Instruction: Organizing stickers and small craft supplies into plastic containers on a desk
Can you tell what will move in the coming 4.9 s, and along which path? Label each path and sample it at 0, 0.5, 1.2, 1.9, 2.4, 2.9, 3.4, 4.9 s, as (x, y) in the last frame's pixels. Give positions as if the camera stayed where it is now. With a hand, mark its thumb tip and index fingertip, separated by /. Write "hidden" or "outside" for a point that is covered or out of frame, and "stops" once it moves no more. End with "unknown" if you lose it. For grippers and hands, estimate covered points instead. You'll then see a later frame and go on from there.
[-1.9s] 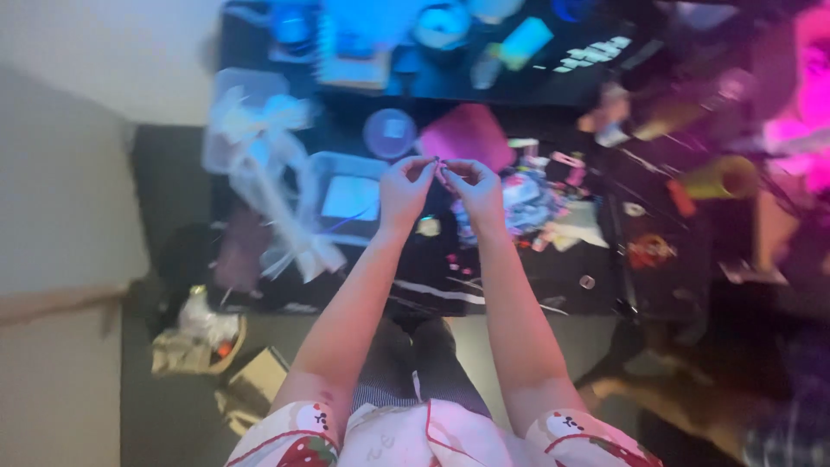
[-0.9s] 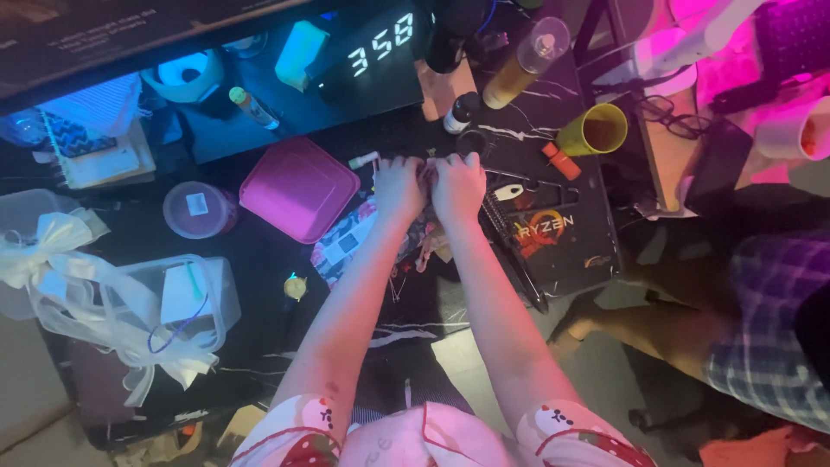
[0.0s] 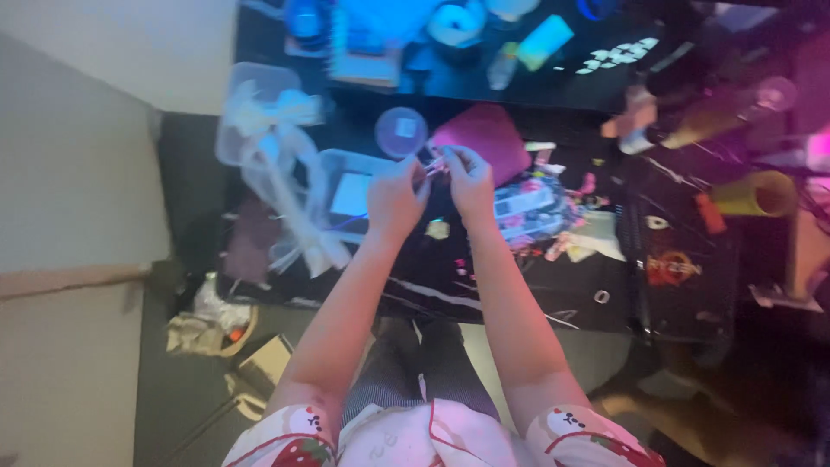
clear square plastic container: (350, 195) (350, 195) (350, 195) (369, 199) (363, 186) stops
floral wet wipes pack: (525, 211) (525, 211) (525, 211) (525, 211) (525, 211) (525, 211) (525, 211) (500, 189)
small rectangular card: (351, 195) (364, 195) (367, 181) (377, 180) (374, 174) (373, 167) stops
pink hair clip: (433, 167) (372, 201) (377, 196) (382, 191) stops
left hand: (428, 181)/(419, 178) (353, 203)/(362, 195) (359, 168)/(362, 169) (358, 167)/(361, 172) (344, 153)/(344, 162) (353, 157)/(343, 154) (362, 167)/(357, 158) (501, 167)/(491, 176)
right hand: (446, 152)/(440, 149) (380, 180)/(380, 173) (374, 187)/(368, 174) (393, 170)/(402, 169) (397, 161)/(401, 166) (395, 164)/(406, 162) (400, 159)/(424, 144) (552, 196)/(555, 199)

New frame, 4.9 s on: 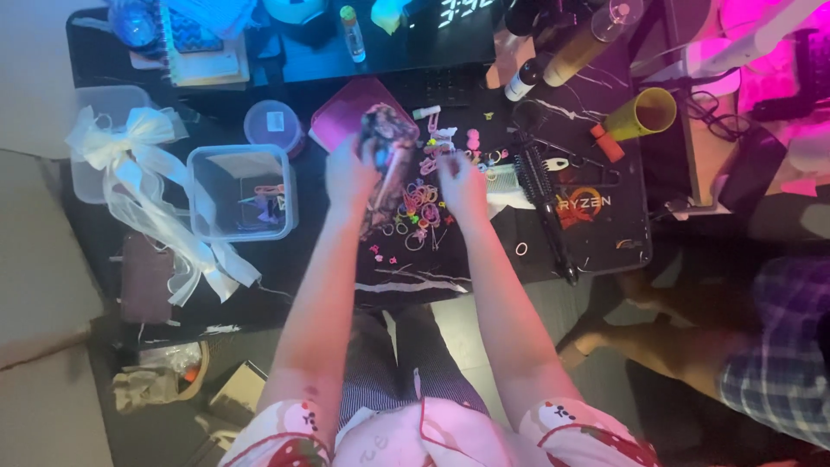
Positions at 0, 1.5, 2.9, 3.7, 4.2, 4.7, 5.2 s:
floral wet wipes pack: (386, 162) (359, 158) stops
left hand: (378, 139)/(374, 151) (244, 198)/(240, 188) (388, 183)/(384, 169) (230, 193)/(229, 183) (342, 197)/(342, 186) (378, 200)/(375, 194) (359, 184)/(354, 174)
right hand: (436, 158)/(443, 161) (256, 191)/(258, 189) (394, 183)/(398, 180) (252, 186)/(251, 182) (375, 197)/(378, 192) (394, 223)/(403, 211) (367, 187)/(366, 185)

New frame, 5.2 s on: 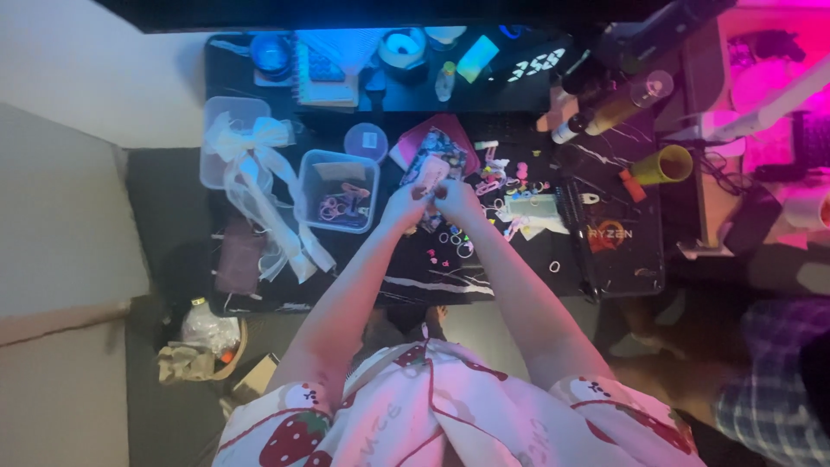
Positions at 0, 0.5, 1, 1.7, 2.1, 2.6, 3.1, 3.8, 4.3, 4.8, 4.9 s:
bunch of colorful hair ties: hidden hidden hidden hidden hidden hidden hidden hidden (447, 228) (423, 228) (423, 229)
left hand: (434, 194)/(428, 187) (363, 179)/(357, 179) (432, 236)/(430, 235) (437, 257)/(431, 250) (428, 248)/(427, 244) (412, 237)/(410, 233) (369, 225)/(369, 222) (438, 222)/(431, 213) (450, 226)/(449, 223) (429, 212)/(428, 213) (428, 214)/(430, 215)
right hand: (437, 198)/(435, 197) (370, 196)/(369, 191) (430, 254)/(433, 244) (450, 255)/(450, 249) (437, 253)/(437, 245) (386, 202)/(387, 197) (353, 190)/(351, 183) (462, 209)/(461, 208) (460, 223)/(463, 220) (445, 222)/(449, 214) (447, 221)/(449, 217)

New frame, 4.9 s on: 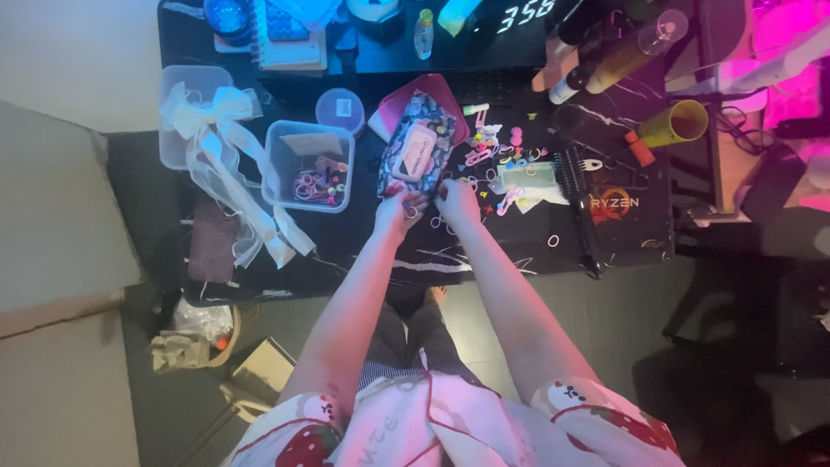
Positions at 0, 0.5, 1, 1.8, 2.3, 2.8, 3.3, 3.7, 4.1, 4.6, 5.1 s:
bunch of colorful hair ties: (412, 208) (416, 203) (417, 205) (412, 196) (411, 193) (411, 191) (419, 183) (423, 173) (391, 163) (326, 178) (323, 182)
left hand: (417, 190)/(420, 191) (420, 187)/(424, 184) (423, 188)/(424, 187) (406, 179)/(418, 177) (406, 176)/(418, 173) (403, 173)/(418, 170) (413, 160)/(423, 158) (412, 137)/(434, 140) (374, 133)/(377, 147) (300, 162)/(302, 144) (442, 163)/(438, 146)
right hand: (438, 198)/(440, 194) (456, 183)/(457, 179) (449, 182)/(456, 185) (442, 193)/(447, 188) (457, 166)/(461, 163) (512, 149)/(443, 141) (493, 141)/(424, 133) (509, 140)/(436, 124) (466, 124)/(436, 135) (347, 130)/(324, 144) (485, 145)/(471, 143)

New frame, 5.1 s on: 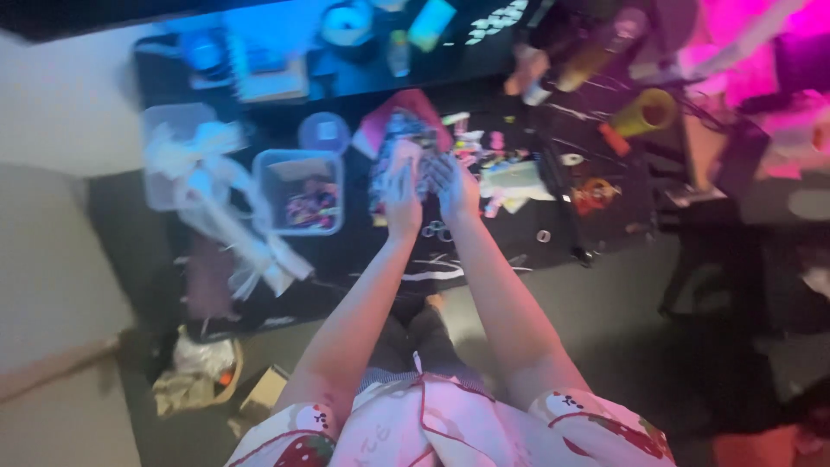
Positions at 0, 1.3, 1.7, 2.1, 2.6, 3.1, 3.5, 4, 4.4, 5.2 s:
left hand: (415, 176)/(409, 159) (422, 180)/(423, 180) (413, 163)/(417, 171) (314, 167)/(322, 168) (279, 188)/(289, 183) (271, 186)/(280, 177) (402, 189)/(398, 179) (418, 199)/(419, 197) (422, 207)/(417, 197) (269, 194)/(264, 197)
right hand: (455, 153)/(441, 153) (446, 169)/(446, 163) (422, 177)/(420, 171) (424, 178)/(432, 165) (331, 171)/(333, 161) (288, 187)/(287, 182) (419, 172)/(422, 167) (423, 181)/(424, 174) (423, 179)/(427, 177) (296, 191)/(296, 185)

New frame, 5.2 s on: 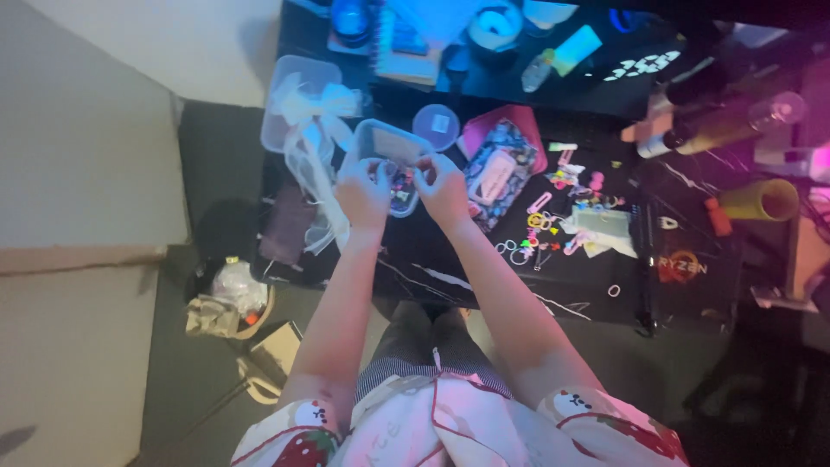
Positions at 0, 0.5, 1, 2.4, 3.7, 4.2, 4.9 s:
clear square plastic container: (386, 166) (402, 173) (422, 177) stops
small rectangular card: (396, 145) (396, 145) (396, 145) (396, 145) (396, 145) (420, 154) (421, 149)
left hand: (388, 166)/(383, 167) (421, 202)/(419, 203) (511, 193)/(508, 190) (469, 182)/(464, 175) (420, 176)/(410, 174) (409, 159)/(409, 162) (430, 148)/(422, 160)
right hand: (416, 171)/(417, 165) (429, 185)/(428, 179) (520, 194)/(525, 189) (476, 177)/(478, 171) (443, 171)/(443, 164) (434, 153)/(432, 145) (431, 158)/(427, 158)

